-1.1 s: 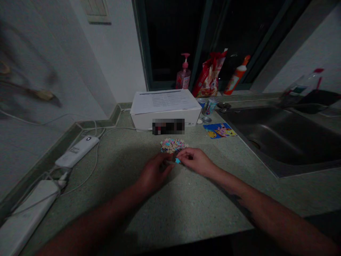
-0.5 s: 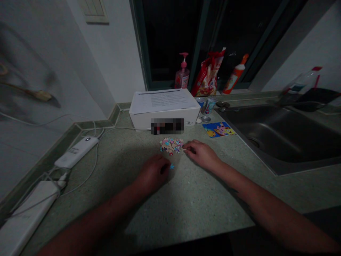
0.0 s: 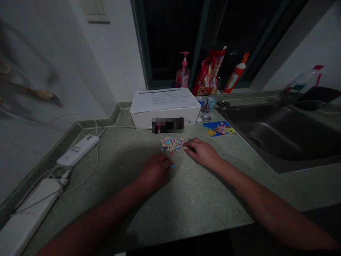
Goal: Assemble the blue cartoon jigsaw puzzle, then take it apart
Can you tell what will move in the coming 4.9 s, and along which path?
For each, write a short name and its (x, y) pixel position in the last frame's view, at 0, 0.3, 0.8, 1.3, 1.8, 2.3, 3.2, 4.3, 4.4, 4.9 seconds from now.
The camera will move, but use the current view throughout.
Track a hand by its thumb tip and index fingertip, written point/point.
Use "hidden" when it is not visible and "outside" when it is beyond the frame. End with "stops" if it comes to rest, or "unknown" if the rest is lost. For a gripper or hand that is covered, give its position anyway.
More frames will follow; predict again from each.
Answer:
bright blue puzzle piece: (173, 166) (170, 164) hidden hidden hidden hidden (174, 176) stops
teal puzzle piece: (185, 149) (186, 148) (188, 149) (179, 160) (178, 164) (179, 168) (179, 176) stops
purple patterned puzzle piece: hidden hidden hidden hidden hidden hidden (180, 147) (190, 135) stops
left hand: (169, 167)/(173, 166) (169, 167)/(172, 165) (164, 166)/(171, 165) (168, 165)/(171, 165) (168, 168)/(172, 168) (173, 177)/(175, 178) (170, 163)/(172, 161) (162, 154)/(163, 150) (160, 153)/(162, 149) (161, 150)/(163, 145)
right hand: (186, 149)/(184, 147) (188, 149)/(184, 146) (191, 147)/(185, 146) (184, 159)/(178, 158) (181, 165)/(177, 162) (181, 173)/(180, 172) (184, 145)/(182, 146) (190, 136)/(191, 134) (192, 136)/(192, 135) (185, 144)/(181, 141)

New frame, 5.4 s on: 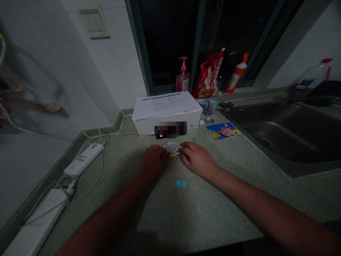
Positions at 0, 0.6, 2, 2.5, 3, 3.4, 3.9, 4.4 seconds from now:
dark red patterned puzzle piece: hidden (173, 157) (173, 180) (173, 180) (174, 180) (174, 180) hidden hidden
pale green patterned puzzle piece: hidden hidden hidden hidden (175, 157) (176, 158) (175, 179) (175, 182)
left hand: (166, 152)/(166, 154) (170, 157)/(171, 160) (167, 154)/(167, 155) (167, 154)/(168, 156) (170, 157)/(171, 160) (173, 161)/(174, 164) (162, 155)/(163, 153) (162, 155)/(164, 152)
right hand: (182, 155)/(179, 153) (177, 162)/(174, 156) (176, 176)/(174, 173) (177, 175)/(174, 173) (178, 162)/(176, 155) (179, 162)/(176, 157) (181, 181)/(176, 177) (179, 181)/(175, 176)

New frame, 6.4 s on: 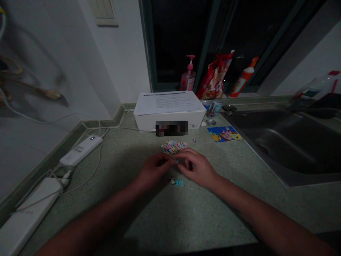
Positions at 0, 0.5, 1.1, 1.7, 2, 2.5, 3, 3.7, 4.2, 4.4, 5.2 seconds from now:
bright blue puzzle piece: (176, 161) (175, 161) (172, 178) (171, 181) (172, 182) (173, 182) (173, 182) (173, 182) (173, 182) (173, 182) hidden
yellow puzzle piece: hidden hidden hidden hidden hidden hidden (176, 161) (197, 148) stops
light blue puzzle piece: hidden hidden hidden hidden hidden hidden hidden hidden hidden (173, 155) (176, 176)
left hand: (174, 161)/(173, 164) (171, 161)/(170, 164) (161, 152)/(163, 150) (163, 153)/(167, 149) (165, 155)/(167, 152) (163, 149)/(164, 153) (172, 158)/(173, 163) (165, 158)/(168, 155) (168, 156)/(169, 156) (168, 154)/(169, 156) (164, 155)/(167, 156)
right hand: (180, 165)/(174, 159) (178, 165)/(174, 159) (177, 180)/(172, 176) (176, 183)/(170, 179) (175, 181)/(171, 178) (177, 166)/(174, 163) (176, 165)/(174, 158) (198, 149)/(198, 148) (185, 153)/(183, 152) (180, 158)/(177, 151) (183, 177)/(176, 175)

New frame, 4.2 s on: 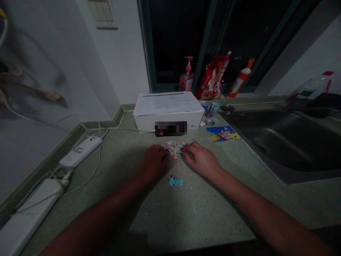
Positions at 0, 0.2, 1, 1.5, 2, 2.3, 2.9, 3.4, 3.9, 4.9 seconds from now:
light blue puzzle piece: hidden (172, 154) (175, 175) (173, 178) (173, 178) (173, 178) (173, 178) hidden hidden hidden
red and teal puzzle piece: hidden hidden hidden hidden hidden (174, 157) (178, 166) (178, 176) stops
left hand: (167, 155)/(169, 156) (167, 153)/(168, 156) (163, 155)/(166, 156) (173, 161)/(176, 156) (169, 155)/(169, 157) (169, 154)/(169, 158) (167, 155)/(168, 158) (169, 161)/(171, 157) (169, 161)/(170, 161) (158, 151)/(160, 150)
right hand: (184, 153)/(183, 152) (179, 157)/(176, 151) (182, 176)/(176, 174) (181, 169)/(179, 171) (182, 162)/(179, 163) (178, 162)/(177, 154) (182, 168)/(180, 165) (181, 179)/(177, 174) (181, 165)/(178, 165) (177, 170)/(175, 167)

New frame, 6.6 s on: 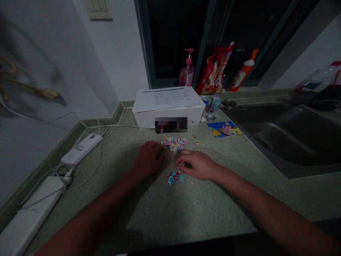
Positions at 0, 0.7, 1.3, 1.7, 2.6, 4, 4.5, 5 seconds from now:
blue, white and red puzzle piece: hidden hidden (175, 163) (176, 172) (177, 174) hidden hidden hidden
left hand: (162, 154)/(164, 151) (159, 156)/(160, 156) (171, 159)/(170, 158) (161, 152)/(164, 150) (160, 146)/(160, 147) (159, 148)/(161, 142) (160, 147)/(160, 147) (166, 148)/(168, 153)
right hand: (178, 167)/(176, 167) (179, 164)/(177, 164) (180, 164)/(176, 161) (179, 173)/(176, 170) (178, 164)/(176, 165) (179, 171)/(175, 167) (177, 173)/(174, 170) (177, 161)/(175, 155)

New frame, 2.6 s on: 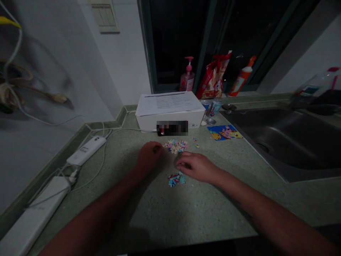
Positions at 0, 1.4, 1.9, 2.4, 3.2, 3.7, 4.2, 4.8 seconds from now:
turquoise puzzle piece: hidden hidden hidden (169, 155) (184, 146) (198, 143) stops
left hand: (161, 148)/(161, 149) (161, 150)/(162, 144) (162, 149)/(161, 149) (168, 151)/(169, 155) (170, 154)/(171, 157) (163, 153)/(166, 148) (166, 151)/(168, 147) (164, 147)/(165, 148)
right hand: (179, 167)/(177, 167) (180, 173)/(175, 169) (177, 176)/(175, 172) (178, 163)/(176, 158) (188, 148)/(186, 144) (201, 144)/(199, 142) (190, 150)/(187, 148) (183, 155)/(180, 152)

